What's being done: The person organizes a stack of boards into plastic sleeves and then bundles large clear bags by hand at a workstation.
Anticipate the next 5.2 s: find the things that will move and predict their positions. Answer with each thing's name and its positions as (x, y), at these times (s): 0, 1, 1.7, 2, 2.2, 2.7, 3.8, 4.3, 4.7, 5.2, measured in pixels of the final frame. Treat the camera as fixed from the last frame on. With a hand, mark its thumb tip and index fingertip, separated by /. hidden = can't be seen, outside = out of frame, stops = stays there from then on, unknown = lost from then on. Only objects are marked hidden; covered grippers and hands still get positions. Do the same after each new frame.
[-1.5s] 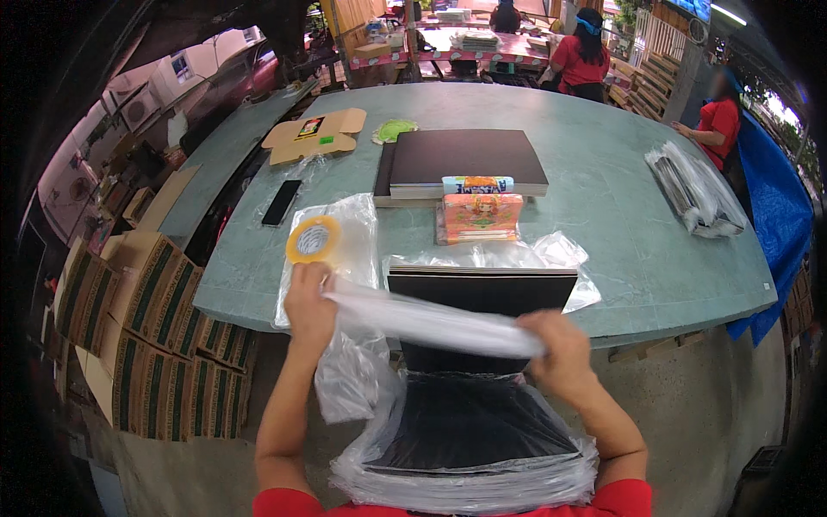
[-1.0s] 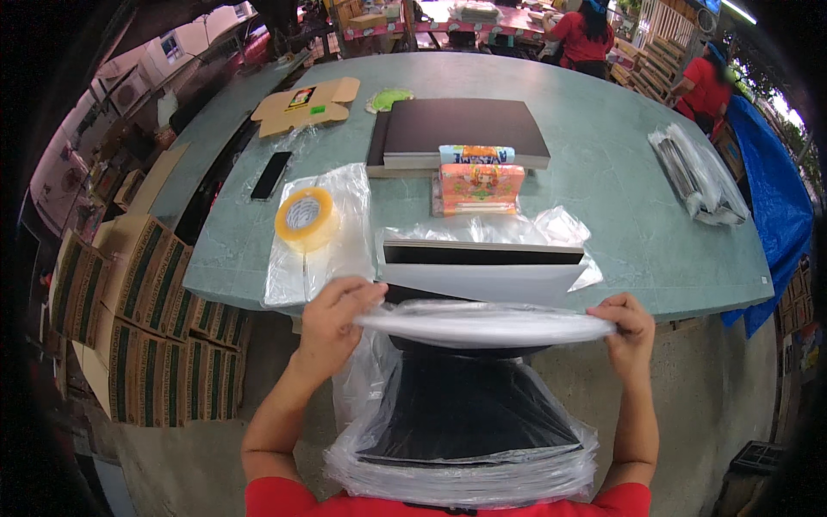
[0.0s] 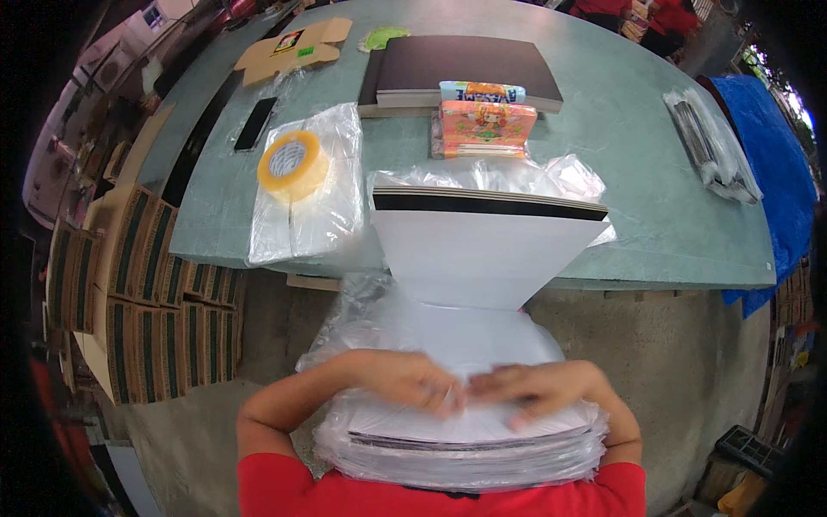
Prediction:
black and white board: (468, 368) (485, 376) stops
black and white board: (478, 256) (478, 256) (478, 256) (478, 256) (478, 256) (478, 256) (478, 256) (478, 256) (478, 256) (486, 279)
clear plastic sleeve: (355, 321) (478, 269) (485, 259) (503, 255) (499, 259) (492, 271) (485, 349) (457, 279) (533, 295) (492, 271)
left hand: (445, 382)/(448, 380) (445, 270)/(441, 249) (446, 289)/(435, 278) (501, 258)/(501, 197) (490, 244)/(489, 176) (435, 268)/(429, 275) (442, 395)/(464, 380) (387, 307)/(395, 283) (381, 336)/(372, 327) (350, 260)/(363, 222)
right hand: (515, 407)/(483, 386) (528, 293)/(515, 266) (525, 285)/(527, 276) (502, 311)/(495, 292) (516, 299)/(513, 293) (562, 253)/(552, 275) (531, 361)/(524, 329) (551, 349)/(555, 346) (629, 251)/(640, 225) (607, 290)/(606, 261)

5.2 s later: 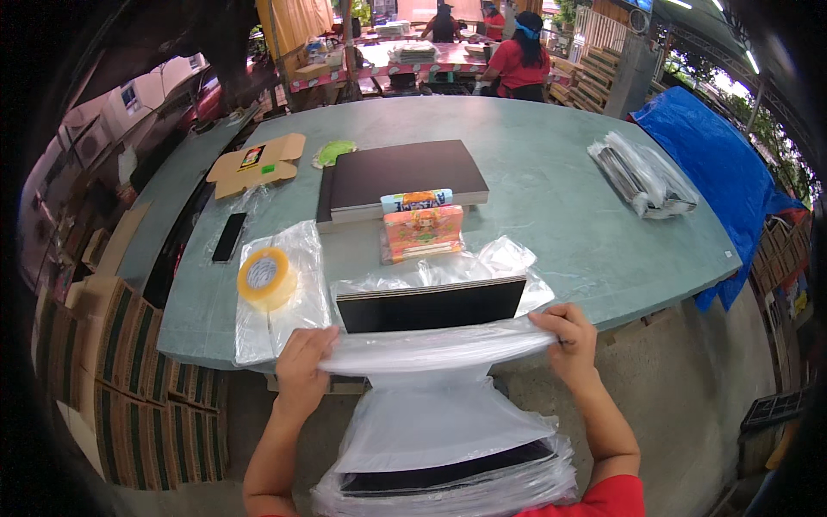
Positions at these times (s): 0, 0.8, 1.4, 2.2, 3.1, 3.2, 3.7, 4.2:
black and white board: (433, 355) (443, 434) (428, 452) (445, 443) stops
clear plastic sleeve: (437, 349) (442, 436) (434, 453) (451, 444) stops
bunch of clear plastic bags: (465, 268) (465, 268) (465, 268) (498, 244) (457, 352) (459, 355) (424, 395) (436, 380)
left hand: (322, 355)/(329, 324) (375, 406)/(375, 405) (358, 397)/(353, 391) (440, 321)/(399, 236) (405, 373)/(393, 348) (393, 372)/(383, 348) (308, 352)/(301, 326) (403, 331)/(402, 329)
right hand: (545, 342)/(535, 319) (506, 383)/(500, 385) (536, 320)/(530, 321) (515, 227)/(503, 204) (520, 304)/(512, 298) (540, 291)/(533, 286) (521, 333)/(521, 324) (488, 309)/(474, 313)

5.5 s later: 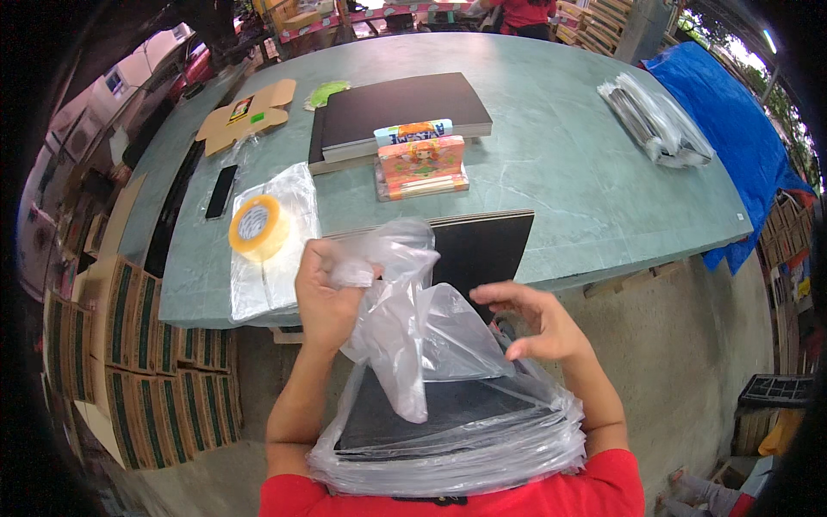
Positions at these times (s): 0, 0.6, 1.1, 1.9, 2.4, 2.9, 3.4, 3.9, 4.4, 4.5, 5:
black and white board: (459, 258) (459, 258) (459, 258) (459, 258) (459, 258) (459, 258) (459, 258) (459, 258) (459, 258) (419, 276) (419, 320)
bunch of clear plastic bags: (407, 317) (427, 347) (454, 319) (404, 341) (314, 348) (310, 316) (311, 303) (343, 319) (310, 347) (306, 346) (282, 336)
clear plastic sleeve: hidden hidden hidden (457, 312) (482, 284) (512, 282) (450, 343) (498, 323) (377, 287) (413, 274) (432, 313)
left hand: (371, 273)/(346, 257) (421, 359)/(435, 341) (414, 333)/(427, 307) (444, 319)/(424, 318) (236, 335)/(237, 331) (419, 335)/(435, 315) (388, 366)/(404, 351) (409, 400)/(405, 390) (279, 279)/(271, 256) (300, 280)/(299, 240) (326, 316)/(326, 279)
right hand: (503, 357)/(485, 298) (467, 290)/(458, 317) (533, 260)/(521, 267) (479, 288)/(469, 301) (592, 257)/(587, 262) (633, 238)/(632, 233) (522, 374)/(504, 361) (530, 288)/(522, 274) (522, 291)/(509, 262) (540, 266)/(522, 225) (563, 304)/(554, 285)

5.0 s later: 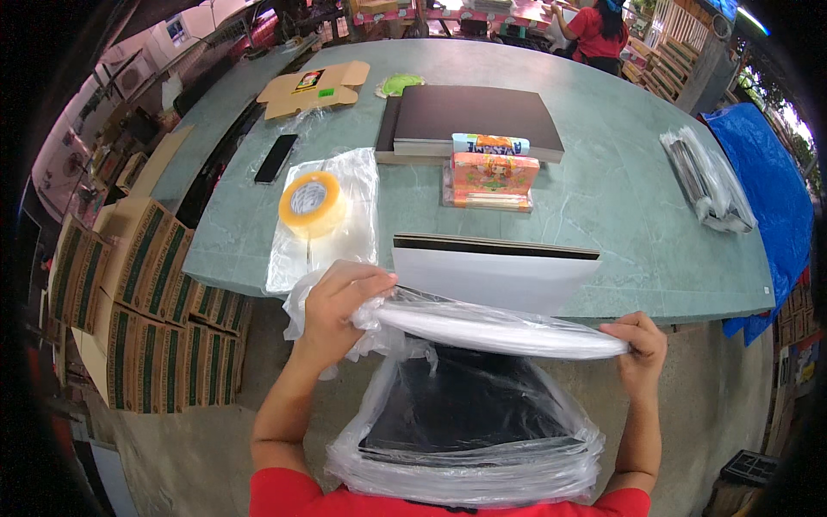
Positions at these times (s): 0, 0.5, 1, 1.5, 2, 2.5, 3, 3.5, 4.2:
black and white board: (481, 336) (466, 386) (471, 375) (479, 405) stops
bunch of clear plastic bags: (329, 323) (338, 365) (354, 357) (416, 341) (469, 322) (467, 332) (420, 348) (355, 331) (340, 327)
clear plastic sleeve: (491, 331) (465, 389) (471, 381) (479, 407) stops
clear plastic sleeve: hidden hidden hidden hidden (499, 300) (494, 323) (515, 329) (498, 340) (550, 340)
left hand: (379, 311)/(392, 275) (406, 341)/(403, 338) (416, 374)/(425, 360) (465, 286)/(469, 301) (476, 337)/(471, 317) (474, 322)/(459, 313) (453, 311)/(437, 305) (348, 253)/(347, 264) (496, 371)/(492, 354)
right hand: (606, 345)/(604, 326) (520, 350)/(522, 355) (540, 416)/(505, 411) (466, 339)/(457, 338) (542, 298)/(527, 285) (507, 375)/(503, 361) (538, 333)/(531, 332) (541, 321)/(529, 327) (583, 332)/(578, 306)

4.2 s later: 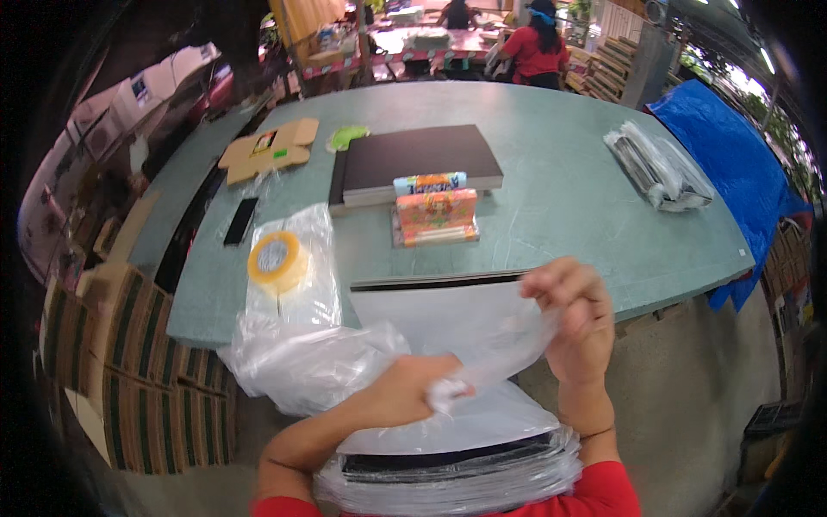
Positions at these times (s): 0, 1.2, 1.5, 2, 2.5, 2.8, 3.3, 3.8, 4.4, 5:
black and white board: (446, 323) (446, 323) (446, 323) (440, 342) (448, 422) (449, 422) (445, 423) stops
bunch of clear plastic bags: (310, 362) (320, 350) (329, 385) (341, 369) (326, 401) (338, 401) (296, 370) (386, 374) (426, 348) (381, 381)
clear plastic sleeve: (498, 349) (442, 362) (444, 335) (445, 326) (448, 424) (449, 424) (445, 425) (438, 422) stops
clear plastic sleeve: hidden hidden hidden hidden hidden hidden hidden (445, 385) (450, 343) (481, 364)
left hand: (455, 386)/(449, 371) (364, 399)/(357, 388) (336, 357)/(325, 351) (342, 336)/(346, 311) (382, 373)/(381, 373) (367, 373)/(358, 365) (376, 382)/(383, 376) (358, 279)/(361, 294) (426, 326)/(409, 326) (430, 375)/(436, 353)
right hand: (515, 334)/(510, 313) (517, 380)/(513, 374) (550, 312)/(553, 296) (572, 323)/(565, 306) (504, 369)/(501, 368) (524, 370)/(517, 367) (475, 394)/(476, 384) (463, 383)/(452, 371) (478, 403)/(470, 380) (523, 342)/(510, 343)

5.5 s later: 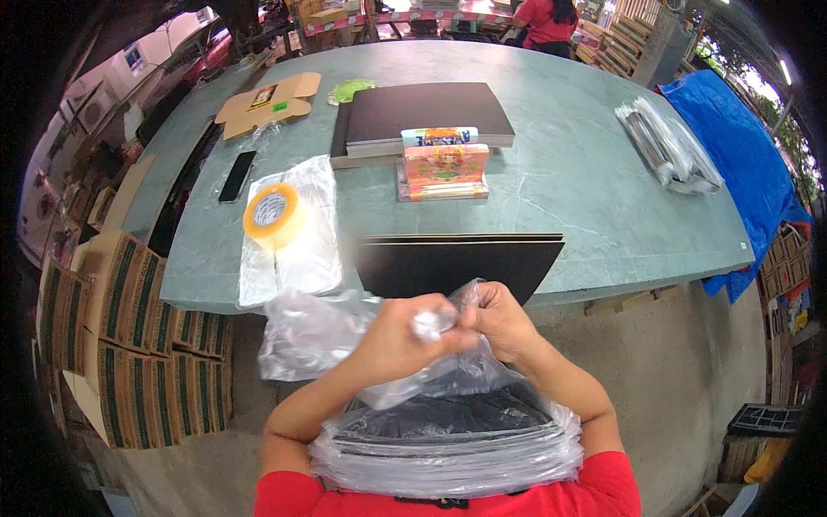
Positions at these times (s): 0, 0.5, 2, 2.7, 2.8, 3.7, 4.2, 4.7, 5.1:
black and white board: (455, 271) (455, 271) (455, 271) (447, 301) (446, 305) (446, 364) (443, 419) (441, 406) (452, 396)
bunch of clear plastic bags: (317, 333) (305, 327) (316, 368) (310, 341) (313, 340) (300, 366) (337, 353) (345, 352) (343, 362)
clear plastic sleeve: (452, 349) (473, 321) (426, 310) (450, 293) (452, 294) (446, 366) (443, 420) (441, 408) (452, 398)
left hand: (441, 331)/(433, 326) (456, 362)/(450, 338) (315, 326)/(311, 327) (338, 294)/(344, 257) (338, 296)/(341, 263) (388, 346)/(384, 339) (399, 363)/(394, 352) (397, 366)/(398, 359) (398, 367)/(391, 359)
right hand: (462, 301)/(463, 317) (514, 329)/(522, 289) (550, 305)/(544, 276) (572, 289)/(564, 251) (572, 288)/(568, 251) (493, 331)/(493, 324) (500, 370)/(498, 365) stops

